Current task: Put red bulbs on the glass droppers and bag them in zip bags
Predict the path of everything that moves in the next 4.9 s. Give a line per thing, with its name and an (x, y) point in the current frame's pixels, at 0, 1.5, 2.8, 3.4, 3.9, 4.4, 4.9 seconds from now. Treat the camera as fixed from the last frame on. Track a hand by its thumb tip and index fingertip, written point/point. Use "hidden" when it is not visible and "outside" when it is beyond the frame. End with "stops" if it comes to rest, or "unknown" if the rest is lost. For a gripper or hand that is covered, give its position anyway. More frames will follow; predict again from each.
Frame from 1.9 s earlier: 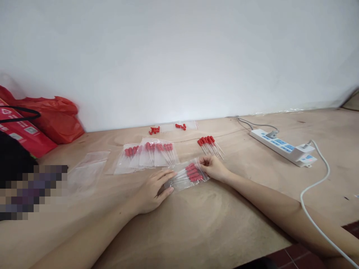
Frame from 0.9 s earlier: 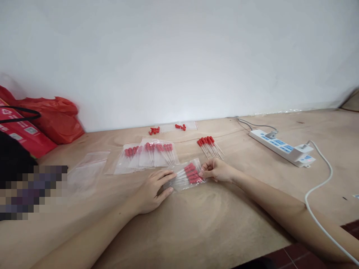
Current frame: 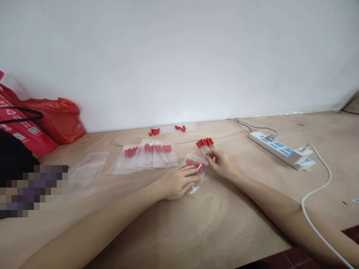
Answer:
clear zip bag of droppers: (194, 172) (180, 153) stops
clear zip bag: (89, 170) hidden (183, 181) (184, 182) (184, 181) (184, 179) (182, 178)
glass dropper with red bulb: hidden (214, 147) (218, 143) (227, 141) (214, 157) (204, 164) (189, 178)
right hand: (207, 158)/(206, 158) (210, 155)/(208, 155) (218, 142)/(217, 147) (224, 140)/(230, 138) (208, 159)/(217, 147) (209, 153)/(210, 155) (197, 177)/(194, 177)

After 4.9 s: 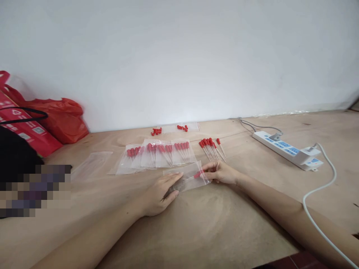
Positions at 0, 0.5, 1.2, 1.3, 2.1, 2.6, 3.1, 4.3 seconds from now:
glass dropper with red bulb: (221, 147) (221, 147) (222, 146) (226, 147) (216, 156) (199, 171) (191, 179) (191, 179)
glass dropper with red bulb: hidden hidden hidden hidden (214, 147) (214, 147) (214, 147) (224, 142)
left hand: (176, 193)/(183, 176) (177, 191)/(183, 183) (177, 192)/(179, 188) (177, 192)/(179, 188) (176, 192)/(177, 189) (178, 193)/(182, 178) (178, 192)/(183, 183) (178, 192)/(183, 183)
right hand: (200, 177)/(198, 176) (204, 176)/(205, 174) (223, 150)/(225, 146) (228, 151)/(227, 147) (214, 153)/(219, 148) (202, 170)/(204, 166) (207, 161)/(208, 165) (222, 145)/(220, 143)

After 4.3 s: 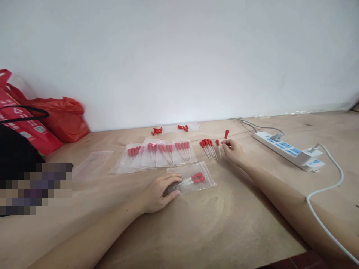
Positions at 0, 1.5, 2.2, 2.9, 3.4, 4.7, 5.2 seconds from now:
glass dropper with red bulb: (225, 142) (195, 175) (192, 178) (192, 178) hidden hidden hidden
glass dropper with red bulb: (219, 149) (219, 149) (225, 148) (214, 155) (199, 170) (189, 175) (189, 175)
right hand: (223, 145)/(221, 143) (197, 172)/(201, 171) (223, 148)/(225, 147) (213, 151)/(222, 148) (201, 168)/(207, 165) (220, 149)/(222, 154) (212, 155)/(213, 146)

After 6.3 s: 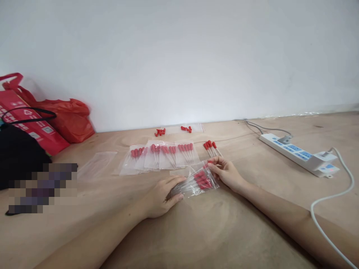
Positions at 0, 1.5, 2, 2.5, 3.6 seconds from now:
clear zip bag: (194, 181) (191, 188) (180, 199) (134, 155) (142, 156)
left hand: (181, 196)/(188, 180) (183, 188)/(180, 193) (193, 186)/(189, 175) (143, 142)/(141, 143) (100, 155)/(100, 155)
right hand: (208, 164)/(211, 163) (202, 169)/(206, 173) (197, 178)/(196, 173) (200, 174)/(200, 172) (199, 175)/(199, 174)

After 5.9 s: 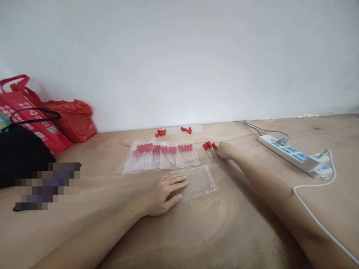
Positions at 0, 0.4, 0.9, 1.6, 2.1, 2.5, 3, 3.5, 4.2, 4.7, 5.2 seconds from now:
glass dropper with red bulb: (218, 151) (226, 157) (205, 173) (196, 183) stops
glass dropper with red bulb: (212, 150) (212, 150) (212, 150) (212, 150) (217, 146) (221, 161) (199, 176) (196, 181) (193, 176) stops
glass dropper with red bulb: hidden (211, 151) (211, 151) (211, 151) (211, 151) (211, 151) (211, 151) (211, 151) (216, 149) (225, 156) (220, 166)
right hand: (215, 150)/(215, 146) (224, 153)/(232, 143) (212, 170)/(213, 167) (214, 150)/(217, 148) (215, 147)/(217, 141) (220, 158)/(227, 153) (207, 174)/(207, 175) (205, 176)/(216, 182) (213, 149)/(214, 148) (222, 154)/(231, 142) (219, 163)/(224, 155)

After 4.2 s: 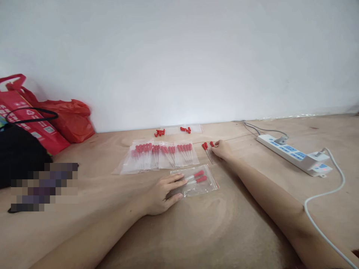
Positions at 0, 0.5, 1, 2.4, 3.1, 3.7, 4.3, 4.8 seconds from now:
glass dropper with red bulb: (215, 149) (224, 156) (219, 165) (193, 178) stops
glass dropper with red bulb: (209, 151) (209, 151) (209, 151) (209, 151) (223, 156) (219, 162) (197, 178) (195, 180)
right hand: (212, 148)/(213, 148) (221, 154)/(230, 142) (218, 162)/(223, 154) (211, 150)/(214, 150) (220, 155)/(225, 144) (219, 158)/(224, 156) (205, 177)/(203, 179) (210, 158)/(211, 158)

